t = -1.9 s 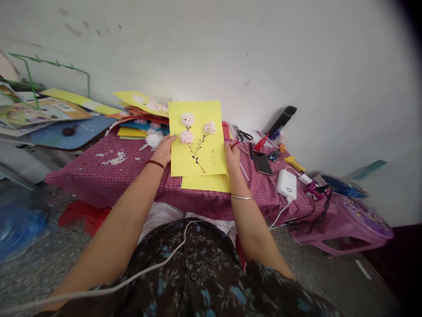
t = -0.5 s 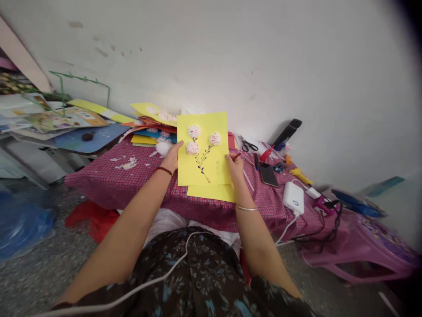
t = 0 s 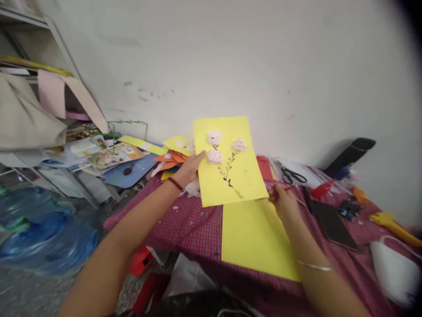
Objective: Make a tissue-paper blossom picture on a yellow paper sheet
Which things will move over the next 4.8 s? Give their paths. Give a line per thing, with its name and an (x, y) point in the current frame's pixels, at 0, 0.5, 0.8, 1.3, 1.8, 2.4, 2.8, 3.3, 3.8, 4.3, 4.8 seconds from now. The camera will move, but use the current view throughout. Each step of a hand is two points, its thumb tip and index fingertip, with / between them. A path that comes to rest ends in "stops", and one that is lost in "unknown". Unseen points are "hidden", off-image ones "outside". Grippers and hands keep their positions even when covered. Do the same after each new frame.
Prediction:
yellow sheet with blossom picture: (227, 158) (190, 138) (190, 144) stops
blank yellow paper sheet: (256, 231) (256, 231) (256, 231) (256, 231) (256, 231) (253, 225) (242, 230) (228, 236) (229, 234) (244, 228) (243, 216)
thin red pen: (282, 189) (272, 199) (274, 193) (266, 201) (287, 207) (313, 237) (299, 222) (300, 224) (301, 227) (306, 235) (304, 232)
left hand: (208, 151)/(210, 152) (189, 141)/(190, 140) (189, 146)/(194, 144) (203, 205)/(207, 203) (235, 214)/(233, 207) (258, 219)/(256, 221) unknown
right hand: (275, 182)/(275, 187) (269, 187)/(266, 193) (270, 182)/(268, 189) (269, 201)/(263, 202) (290, 202)/(287, 203) (314, 228)/(307, 230) (326, 216)/(307, 220) (315, 211)/(295, 206) (303, 225)/(290, 223) (305, 231)/(293, 229) (305, 230)/(293, 229)

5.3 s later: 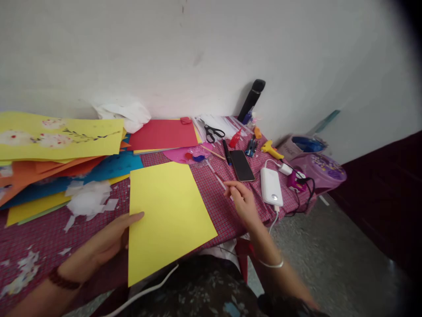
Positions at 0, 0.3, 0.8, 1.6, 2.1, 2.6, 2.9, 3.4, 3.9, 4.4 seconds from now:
thin red pen: (228, 188) (224, 173) (219, 172) stops
pile of torn white tissue pieces: (89, 199) (89, 199) (89, 199) (89, 199) (89, 199) (89, 199) (89, 199) (92, 197) (103, 193) (80, 210)
left hand: (149, 214)/(156, 215) (145, 219)/(136, 203) (144, 230)/(145, 209) (166, 235)/(166, 237) (182, 267)/(196, 237) (183, 262)/(196, 237) (183, 263)/(196, 237) (94, 200)/(93, 186) (106, 194)/(105, 188) (79, 208)/(80, 206)
right hand: (230, 186)/(222, 184) (227, 185)/(223, 175) (224, 196)/(219, 196) stops

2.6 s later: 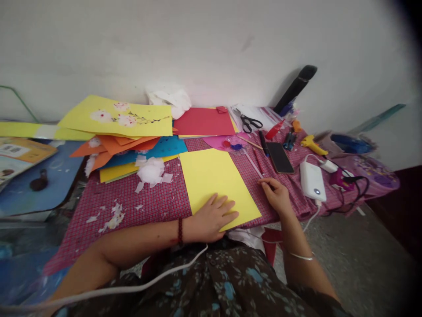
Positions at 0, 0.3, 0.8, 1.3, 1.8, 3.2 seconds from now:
pile of torn white tissue pieces: (151, 171) (151, 171) (154, 170) (156, 169) (145, 179) (154, 182)
left hand: (225, 234)/(237, 215) (226, 235)/(238, 216) (159, 171)/(155, 161) (160, 169)/(159, 165) (148, 176)/(146, 176) (152, 171)/(150, 174)

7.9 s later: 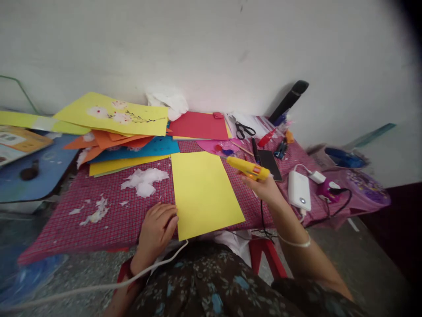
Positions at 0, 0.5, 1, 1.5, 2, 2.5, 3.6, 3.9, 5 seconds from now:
yellow hot glue gun: (249, 169) (223, 164) stops
left hand: (175, 216)/(180, 212) (171, 213)/(176, 212) (168, 216)/(173, 211) (170, 212)/(175, 211) (170, 209)/(176, 212) stops
right hand: (240, 175)/(240, 171) (221, 169)/(221, 168) stops

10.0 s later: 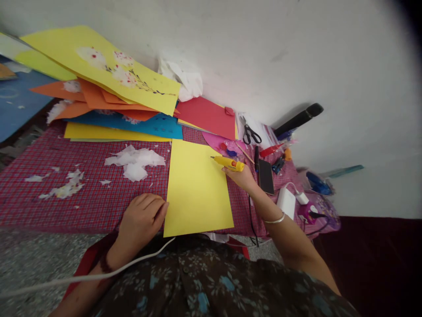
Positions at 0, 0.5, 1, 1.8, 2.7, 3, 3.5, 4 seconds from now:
yellow hot glue gun: (229, 164) (228, 164) (228, 164) (229, 164) (234, 164) (232, 164) (226, 168) (223, 172)
left hand: (165, 204)/(165, 207) (166, 204)/(165, 207) (166, 204)/(165, 207) (166, 204)/(165, 208) (244, 183)/(238, 181) (244, 185)/(237, 183) (238, 187)/(233, 186) (235, 188)/(233, 189)
right hand: (222, 169)/(224, 168) (222, 169)/(223, 167) (222, 169)/(223, 167) (223, 171)/(226, 170) (229, 167)/(226, 167) (227, 174)/(225, 169) (288, 143)/(283, 142) (272, 138)/(270, 138)

